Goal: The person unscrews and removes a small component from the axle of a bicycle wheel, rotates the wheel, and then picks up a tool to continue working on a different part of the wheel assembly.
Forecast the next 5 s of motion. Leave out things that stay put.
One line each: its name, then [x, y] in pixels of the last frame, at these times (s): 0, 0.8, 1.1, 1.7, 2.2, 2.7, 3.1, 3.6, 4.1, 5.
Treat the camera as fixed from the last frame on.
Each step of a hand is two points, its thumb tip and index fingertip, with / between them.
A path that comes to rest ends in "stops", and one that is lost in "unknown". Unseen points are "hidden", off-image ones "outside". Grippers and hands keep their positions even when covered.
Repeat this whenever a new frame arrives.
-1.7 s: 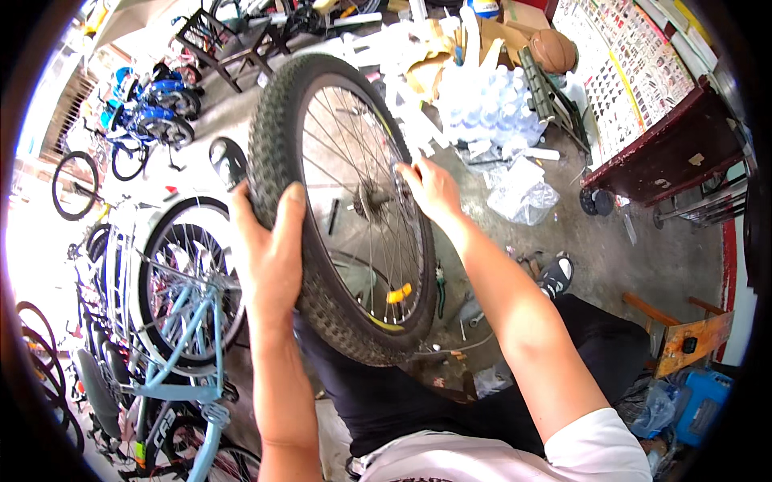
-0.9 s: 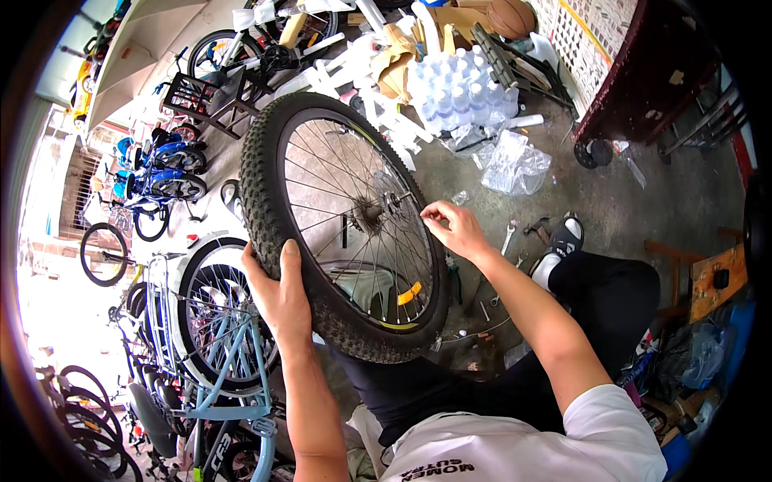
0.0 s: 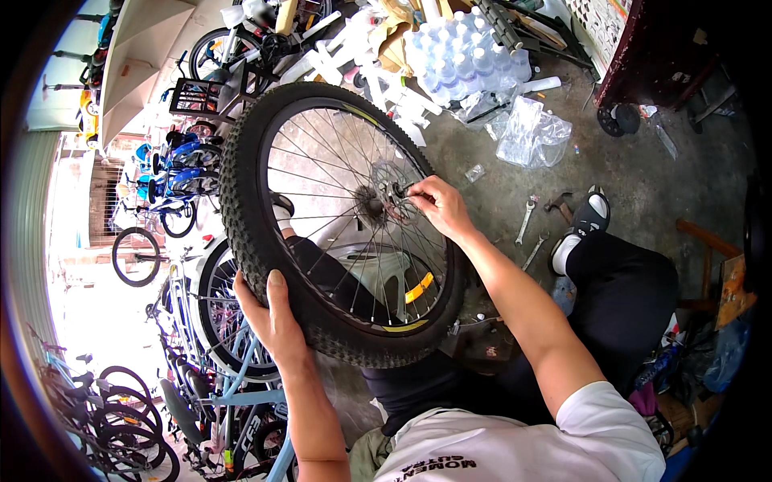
bicycle wheel with knobby black tire: [344, 225] [348, 225] [349, 223] [344, 223] [328, 232] [323, 241] [321, 243] [320, 243] [322, 232] [320, 233]
silver L-shaped hex key: [407, 198] [406, 201] [411, 203] [415, 205] [426, 203] [428, 202] [430, 199] [429, 200] [421, 199] [416, 198]
left hand: [269, 273]/[253, 260] [272, 282]/[248, 269] [278, 288]/[252, 274] [288, 294]/[255, 280] [313, 296]/[268, 279] [319, 297]/[271, 279] [320, 297]/[271, 278] [320, 297]/[271, 279] [288, 282]/[257, 266] [274, 280]/[253, 266]
right hand: [412, 200]/[414, 194] [413, 203]/[419, 193] [419, 203]/[425, 192] [423, 205]/[429, 195] [430, 202]/[439, 197] [432, 201]/[440, 199] [433, 200]/[441, 200] [433, 201]/[441, 201] [427, 200]/[430, 197] [424, 196]/[423, 193]

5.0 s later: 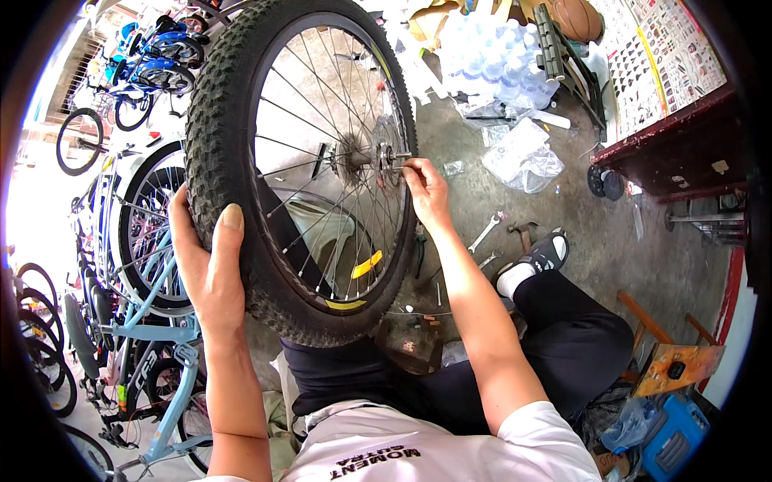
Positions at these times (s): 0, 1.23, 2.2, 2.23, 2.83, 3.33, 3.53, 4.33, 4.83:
bicycle wheel with knobby black tire: [304, 165] [300, 170] [294, 190] [295, 192] [298, 182] stops
silver L-shaped hex key: [397, 169] [404, 200] [426, 127] [429, 130] [422, 165] [419, 163] [421, 163] [424, 161] [422, 155]
left hand: [228, 206]/[203, 180] [224, 201]/[199, 177] [210, 200]/[192, 182] [210, 201]/[191, 183] [193, 205]/[173, 197] [189, 208]/[175, 197] [192, 208]/[182, 196] [194, 205]/[181, 195] [189, 203]/[177, 194]
right hand: [406, 170]/[406, 167] [413, 176]/[410, 166] [425, 155]/[430, 154] [431, 155]/[436, 153] [450, 167]/[450, 168] [446, 164]/[448, 157] [455, 153]/[446, 156] [464, 146]/[448, 146] [450, 148]/[444, 137]

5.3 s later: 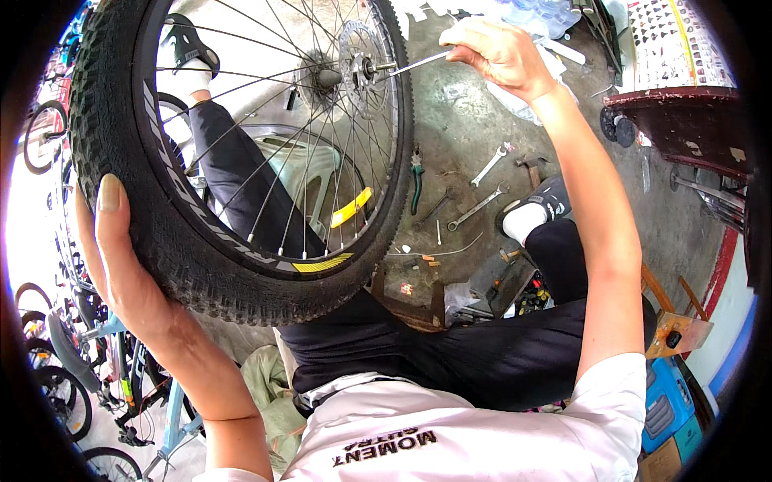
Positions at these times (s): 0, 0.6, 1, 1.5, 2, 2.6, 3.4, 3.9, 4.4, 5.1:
bicycle wheel with knobby black tire: [257, 111] [259, 111] [256, 111] [251, 115] [251, 111] [251, 111] [235, 136] [204, 117] [198, 125] [206, 128]
silver L-shaped hex key: [419, 64] [421, 63] [421, 69] [425, 68] [392, 80] [382, 81] [392, 84] [405, 89] stops
left hand: [105, 179]/[107, 155] [101, 184]/[99, 168] [104, 173]/[107, 154] [113, 178]/[105, 162] [116, 174]/[105, 157] [114, 179]/[110, 153] [127, 179]/[112, 155] [163, 207]/[116, 171] [168, 208]/[117, 170] [167, 215]/[123, 169]
right hand: [453, 58]/[450, 41] [453, 52]/[456, 69] [459, 59]/[449, 76] [479, 50]/[472, 54] [398, 83]/[399, 79] [393, 88]/[398, 81] [406, 88]/[408, 86] [410, 92]/[416, 93] [409, 92]/[416, 94] [412, 91]/[422, 97]

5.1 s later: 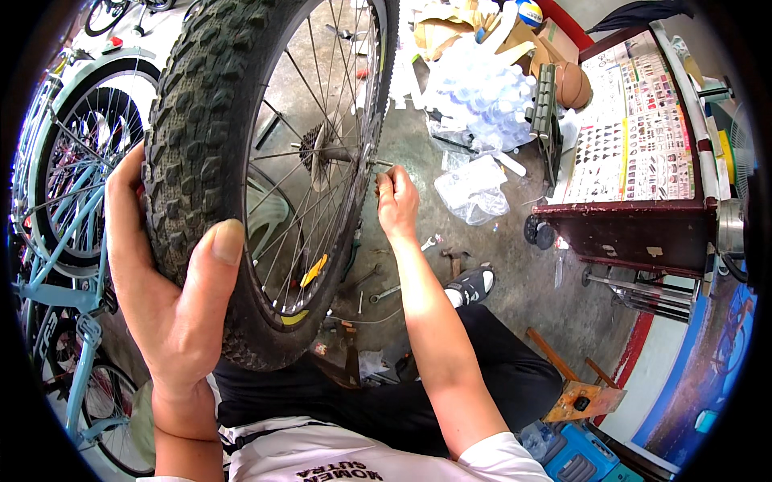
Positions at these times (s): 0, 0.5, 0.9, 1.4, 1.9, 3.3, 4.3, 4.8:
bicycle wheel with knobby black tire: [274, 160] [278, 164] [281, 165] [282, 164] [281, 165] [295, 158] stops
silver L-shaped hex key: [376, 176] [377, 176] [377, 176] [378, 176] [371, 166] [365, 183] [401, 143] [404, 146]
left hand: [217, 222]/[155, 143] [221, 225]/[158, 145] [229, 225]/[163, 143] [223, 222]/[159, 144] [190, 174]/[154, 123] [179, 105]/[132, 88] [177, 106]/[128, 86] [172, 105]/[125, 86]
right hand: [379, 175]/[386, 182] [380, 175]/[386, 183] [381, 175]/[387, 183] [381, 174]/[387, 183] [375, 173]/[378, 168] [373, 145]/[366, 149] [438, 141]/[429, 142] [425, 147]/[419, 142]

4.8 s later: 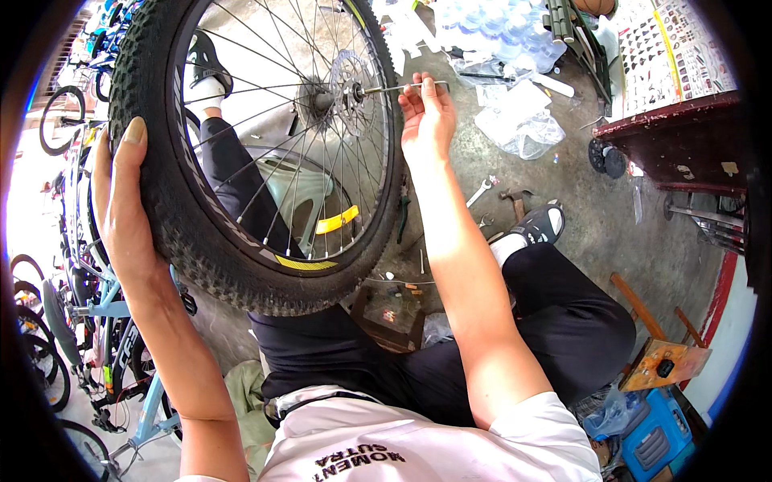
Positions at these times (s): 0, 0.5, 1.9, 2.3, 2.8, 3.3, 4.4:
bicycle wheel with knobby black tire: [262, 128] [257, 132] [257, 133] [258, 132] [270, 136] [280, 127] [283, 134]
silver L-shaped hex key: [407, 87] [403, 92] [405, 89] [403, 91] [379, 102] [362, 91] [353, 89]
left hand: [129, 132]/[118, 133] [132, 135]/[118, 136] [129, 139]/[124, 134] [131, 144]/[120, 140] [117, 149]/[128, 135] [107, 149]/[120, 138] [98, 155]/[112, 140]
right hand: [428, 80]/[422, 78] [446, 88]/[424, 83] [435, 80]/[433, 109] [433, 84]/[429, 71] [387, 103]/[386, 101] [369, 94]/[374, 92] [353, 95]/[358, 89]

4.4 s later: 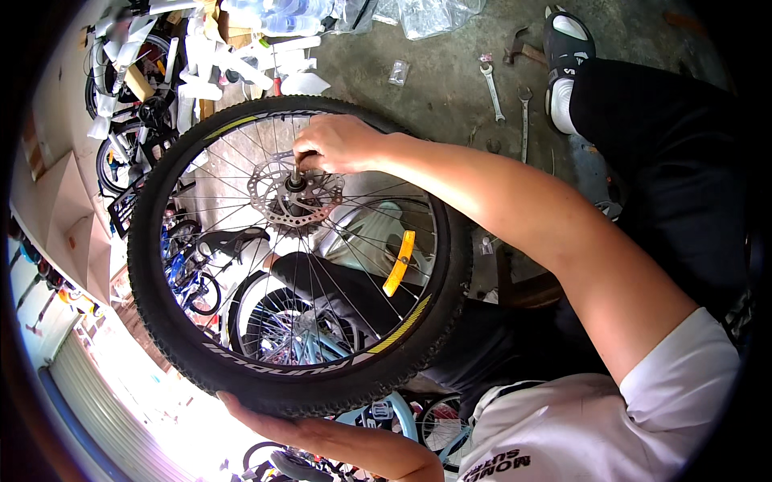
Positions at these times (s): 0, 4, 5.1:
bicycle wheel with knobby black tire: [299, 253] [300, 264] [265, 286]
silver L-shaped hex key: [298, 166] [319, 143] [351, 141]
left hand: [218, 395]/[221, 372] [246, 407]/[246, 397] [260, 403]/[245, 390]
right hand: [302, 171]/[302, 160] [320, 143]/[320, 134] [341, 136]/[360, 139]

